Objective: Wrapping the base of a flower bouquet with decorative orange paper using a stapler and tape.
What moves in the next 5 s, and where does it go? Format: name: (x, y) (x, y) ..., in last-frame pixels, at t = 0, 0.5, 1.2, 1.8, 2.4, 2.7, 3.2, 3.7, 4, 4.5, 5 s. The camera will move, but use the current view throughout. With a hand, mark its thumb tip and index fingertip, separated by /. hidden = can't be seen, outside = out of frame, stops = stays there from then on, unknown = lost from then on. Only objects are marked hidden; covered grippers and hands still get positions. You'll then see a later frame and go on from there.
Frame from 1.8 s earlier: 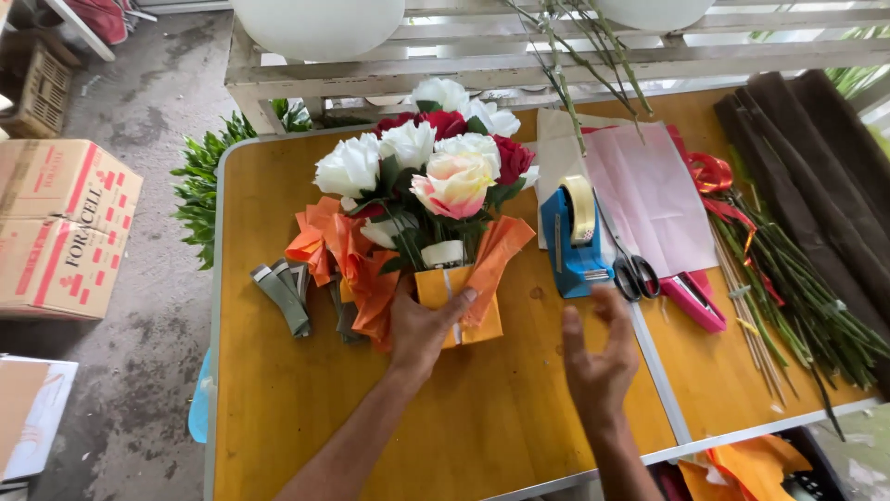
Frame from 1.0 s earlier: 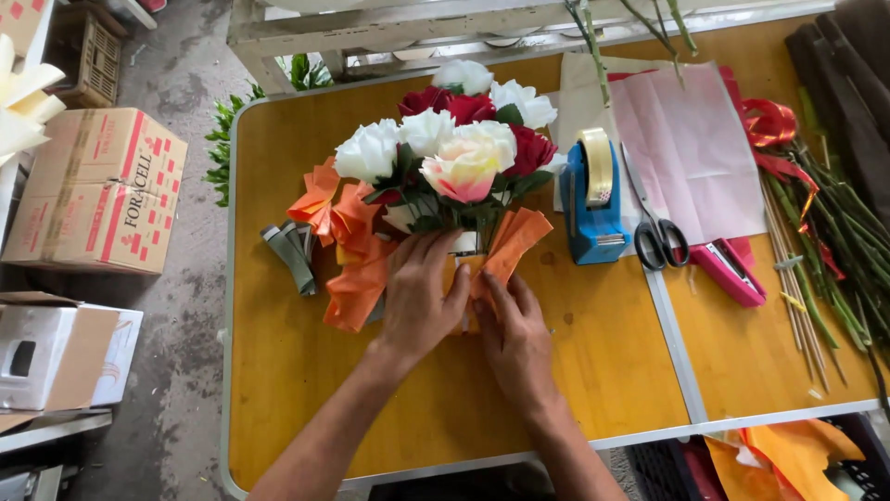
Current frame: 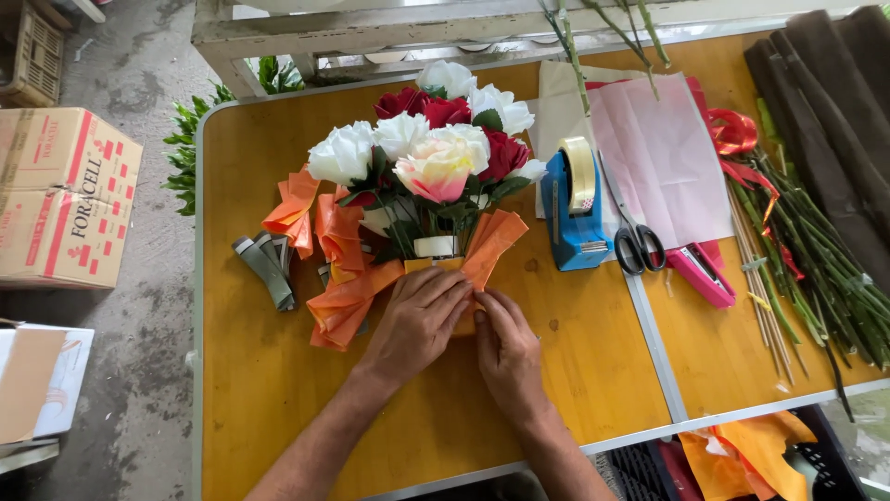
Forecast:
blue tape dispenser: (576, 209) (576, 209) (576, 209) (570, 214) (562, 231) (552, 212) stops
strip of clear tape: hidden hidden hidden (585, 212) (590, 246) (582, 239) (585, 240) (587, 245) (583, 245) stops
right hand: (480, 315)/(476, 292) (510, 305)/(511, 286) (584, 208)/(578, 219) (597, 221)/(588, 235) (606, 251)/(602, 255) (593, 234)/(591, 239) (598, 245)/(597, 248) (619, 245)/(611, 236) (586, 250)/(589, 226) (597, 260)/(581, 238) (593, 262)/(578, 239)

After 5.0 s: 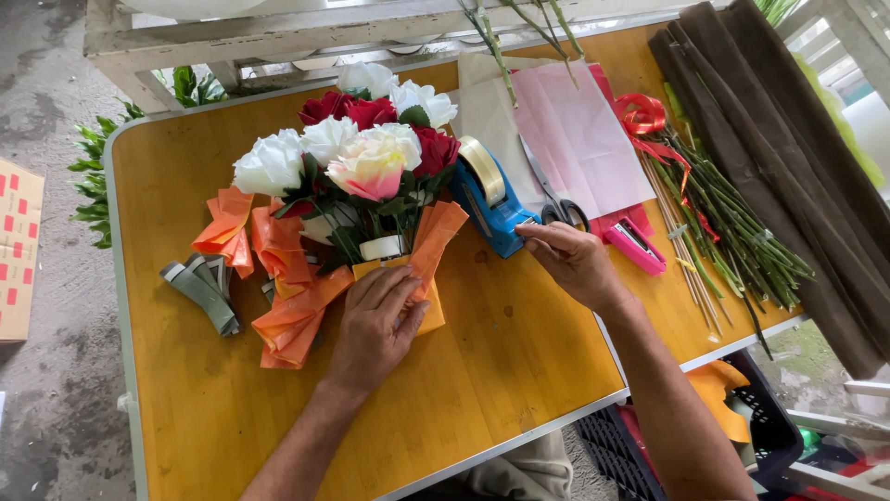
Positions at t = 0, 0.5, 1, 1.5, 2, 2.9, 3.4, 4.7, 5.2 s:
pleated orange paper piece: (434, 241) (427, 259) (415, 254) (387, 255) (403, 253) (417, 250) (424, 238) (413, 254) (405, 261)
strip of clear tape: (521, 232) (532, 245) (452, 285) (427, 276) (420, 277) (416, 271) (417, 273) (413, 280) hidden
left hand: (427, 304)/(419, 281) (402, 288)/(406, 252) (407, 291)/(420, 247) (395, 286)/(427, 266) (403, 275)/(415, 279) (398, 270)/(389, 279) (404, 269)/(394, 276) (382, 273)/(378, 271) (380, 282)/(336, 249)
right hand: (536, 246)/(520, 226) (531, 266)/(540, 220) (471, 287)/(479, 217) (441, 293)/(440, 223) (437, 286)/(434, 219) (429, 278)/(437, 272) (429, 282)/(414, 271) (432, 278)/(444, 267) (468, 253)/(474, 243)

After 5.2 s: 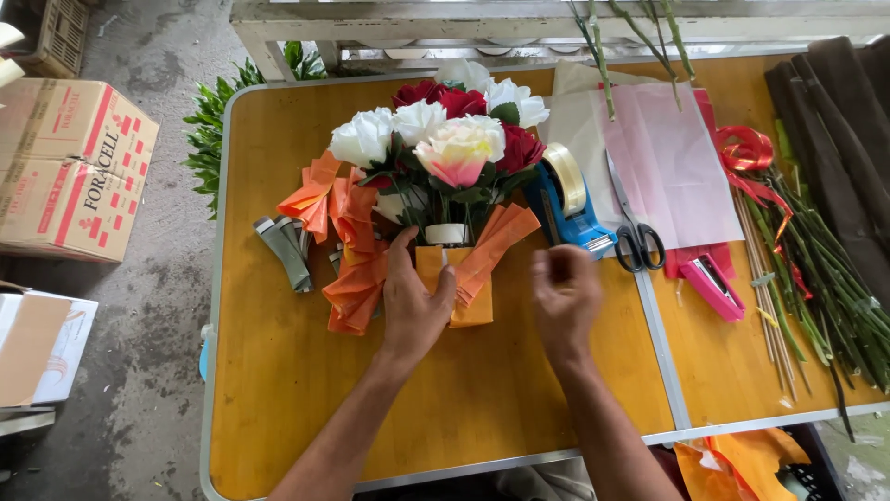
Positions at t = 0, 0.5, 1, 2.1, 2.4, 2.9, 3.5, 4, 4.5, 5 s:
pleated orange paper piece: (494, 249) (479, 269) (472, 289) stops
pleated orange paper piece: (353, 210) (353, 210) (349, 215) (381, 350) (410, 306) (441, 303) (463, 317) (426, 326) (467, 335) (473, 326)
left hand: (449, 268)/(413, 229) (467, 299)/(414, 248) (354, 233)/(334, 241) (347, 369)/(356, 312) (359, 292)/(310, 223) (439, 323)/(445, 317) (418, 346)/(413, 314) (404, 306)/(374, 267) (461, 333)/(423, 266) (461, 323)/(432, 273)
right hand: (537, 257)/(546, 249) (567, 259)/(626, 218) (544, 320)/(565, 303) (386, 387)/(392, 320) (437, 334)/(445, 294) (457, 332)/(493, 264) (489, 313)/(520, 262) (456, 371)/(457, 368) (466, 371)/(469, 355) (468, 362)/(478, 345)

